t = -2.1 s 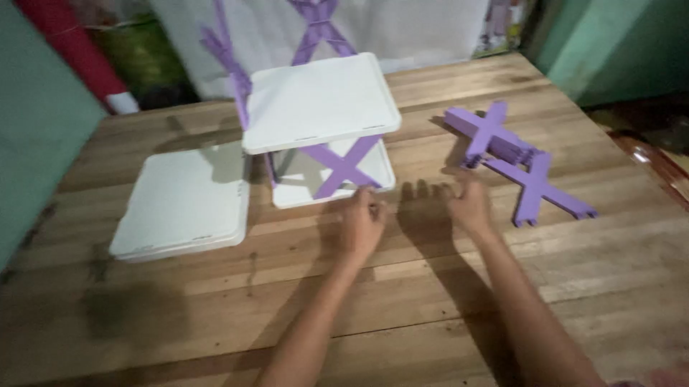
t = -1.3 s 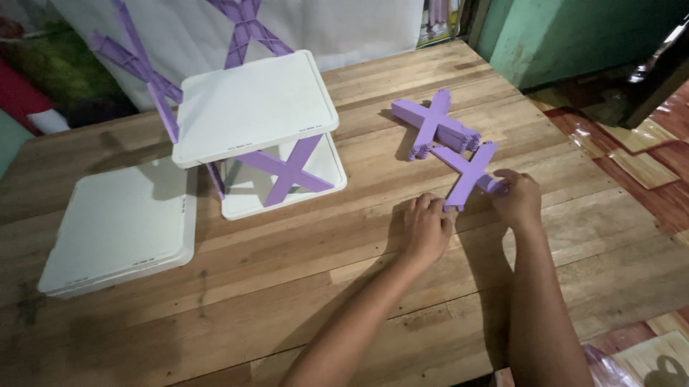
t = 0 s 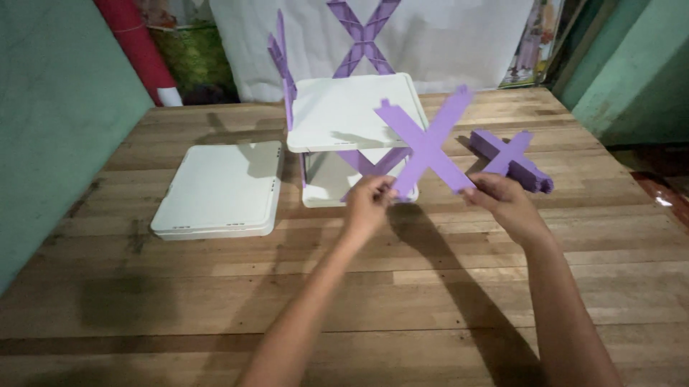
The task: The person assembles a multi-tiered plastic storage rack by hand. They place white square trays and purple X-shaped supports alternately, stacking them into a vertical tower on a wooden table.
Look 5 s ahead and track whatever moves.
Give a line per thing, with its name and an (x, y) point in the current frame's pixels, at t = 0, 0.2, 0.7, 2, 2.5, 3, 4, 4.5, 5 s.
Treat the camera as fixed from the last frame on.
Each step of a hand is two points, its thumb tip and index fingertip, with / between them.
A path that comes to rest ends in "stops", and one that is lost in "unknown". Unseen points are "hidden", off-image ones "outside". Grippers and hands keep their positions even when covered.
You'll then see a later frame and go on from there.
purple X-shaped support: (427, 149) (397, 122) (373, 92) (379, 98) (376, 95) (376, 99) stops
left hand: (396, 193)/(398, 185) (365, 170)/(365, 156) (340, 135)/(338, 122) (322, 136)/(301, 130) (328, 127)/(345, 132) (337, 125)/(354, 133) (339, 128)/(346, 130) (323, 153)/(309, 150) (398, 106)/(360, 96)
right hand: (468, 192)/(461, 186) (441, 163)/(435, 158) (409, 133)/(409, 123) (398, 134)/(405, 115) (357, 120)/(361, 102) (358, 124)/(363, 111) (360, 126)/(364, 115) (431, 108)/(436, 101) (417, 126)/(388, 132)

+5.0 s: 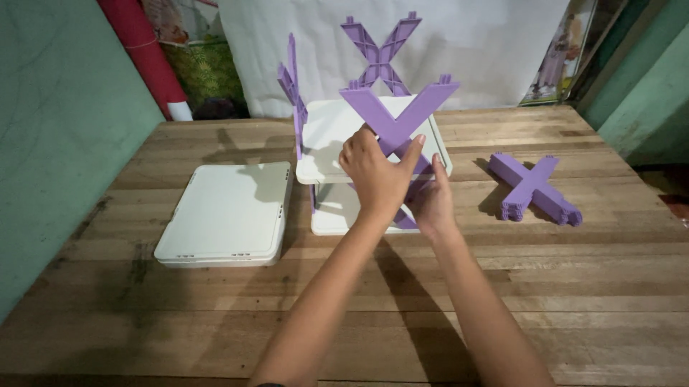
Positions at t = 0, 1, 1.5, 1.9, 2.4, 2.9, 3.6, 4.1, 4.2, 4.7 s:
white square tray: (228, 210) (228, 210) (228, 210) (228, 210) (228, 210) (223, 213) (222, 214) (180, 195) (159, 182) (128, 98)
left hand: (421, 140)/(379, 129) (420, 140)/(386, 139) (419, 147)/(387, 140) (343, 189)/(312, 169) (227, 247)/(207, 249) (214, 254)/(198, 263) (240, 254)/(238, 254) (219, 245)/(197, 240) (202, 242)/(178, 237) (119, 203)/(117, 180)
right hand: (438, 157)/(406, 160) (435, 161)/(413, 157) (436, 159)/(406, 157) (425, 215)/(420, 209) (302, 247)/(302, 240) (271, 249)/(283, 236) (270, 248)/(273, 242) (264, 230)/(262, 220) (269, 218)/(265, 207) (288, 117)/(275, 114)

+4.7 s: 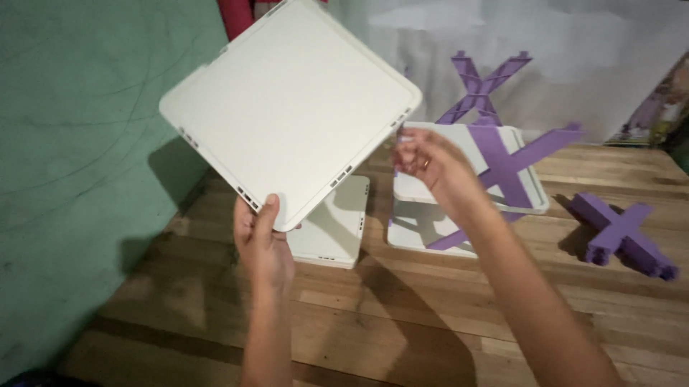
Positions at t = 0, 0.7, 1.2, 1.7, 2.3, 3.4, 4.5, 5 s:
white square tray: (291, 111) (499, 41) (500, 50) (497, 58) (492, 67) (487, 83) (486, 87) (484, 89)
left hand: (273, 196)/(266, 176) (427, 109)/(410, 88) (437, 104)/(423, 96) (434, 105)/(419, 100) (431, 108)/(419, 104) (433, 109)/(421, 108) (472, 115)/(485, 131) (470, 117)/(479, 140)
right hand: (416, 139)/(399, 134) (606, 87)/(594, 82) (587, 103)/(573, 104) (585, 103)/(567, 107) (581, 107)/(560, 112) (585, 104)/(557, 105) (565, 123)/(533, 134) (566, 120)/(532, 129)

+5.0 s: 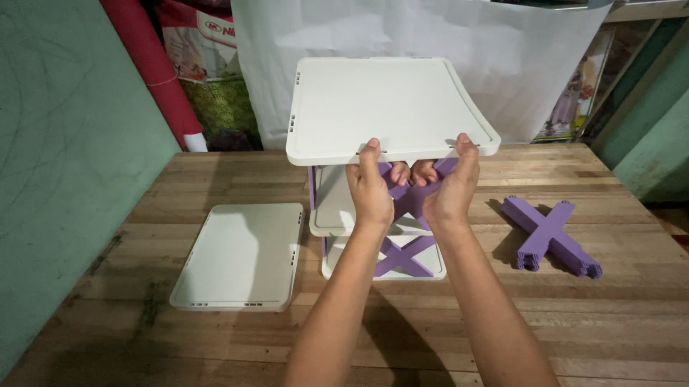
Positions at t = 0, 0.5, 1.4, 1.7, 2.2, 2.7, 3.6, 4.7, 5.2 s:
purple X-shaped support: (410, 199) (411, 198) (409, 197) (410, 196) (414, 194) (414, 192) (458, 166) (449, 173) (449, 173)
left hand: (372, 139)/(386, 162) (371, 138)/(383, 158) (359, 139)/(391, 158) (359, 140)/(396, 155) (319, 189)/(304, 182) (321, 206)/(313, 175) (352, 207)/(313, 186) (398, 221)/(364, 214) (374, 214)/(354, 204)
right hand: (466, 136)/(438, 146) (468, 135)/(441, 139) (451, 138)/(440, 148) (454, 133)/(439, 144) (408, 205)/(443, 193) (359, 221)/(437, 196) (423, 213)/(467, 170) (417, 230)/(421, 216) (432, 209)/(426, 199)

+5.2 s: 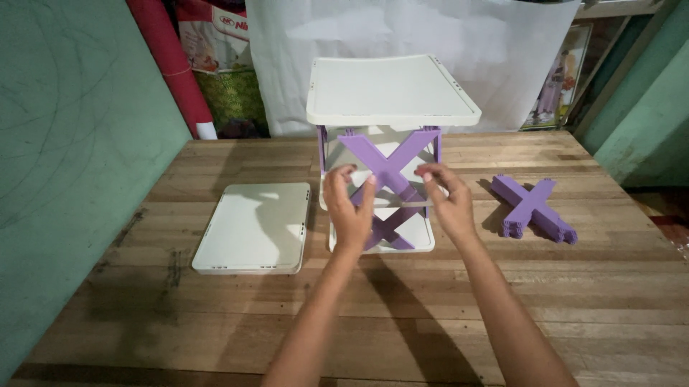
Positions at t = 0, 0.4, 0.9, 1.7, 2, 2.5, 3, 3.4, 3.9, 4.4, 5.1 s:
left hand: (374, 177)/(357, 170) (330, 111)/(341, 113) (327, 116)/(339, 122) (329, 123)/(357, 124) (331, 113)/(363, 117) (337, 119)/(369, 124) (337, 120)/(370, 126) (337, 119)/(368, 127) (340, 119)/(363, 118) (333, 146)/(351, 142) (353, 187)/(356, 183)
right hand: (425, 175)/(420, 169) (428, 134)/(421, 120) (425, 131)/(417, 126) (431, 111)/(409, 142) (426, 114)/(411, 146) (426, 117)/(411, 144) (426, 119)/(408, 142) (426, 117)/(409, 141) (427, 113)/(407, 141) (393, 161)/(420, 152) (361, 184)/(413, 164)

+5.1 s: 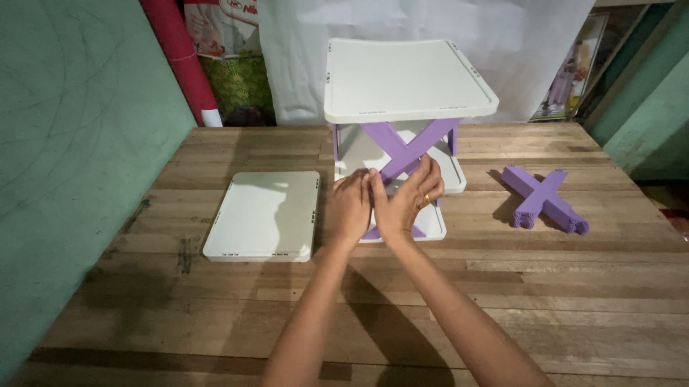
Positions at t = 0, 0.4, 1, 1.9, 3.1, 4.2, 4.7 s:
left hand: (366, 177)/(368, 173) (379, 192)/(383, 180) (366, 175)/(354, 156) (395, 177)/(374, 184) (333, 102)/(370, 115) (339, 114)/(370, 124) (341, 115)/(366, 120)
right hand: (373, 173)/(426, 154) (388, 175)/(437, 150) (442, 172)/(472, 136) (459, 149)/(465, 133) (431, 98)/(408, 123) (427, 112)/(410, 137) (425, 113)/(412, 137)

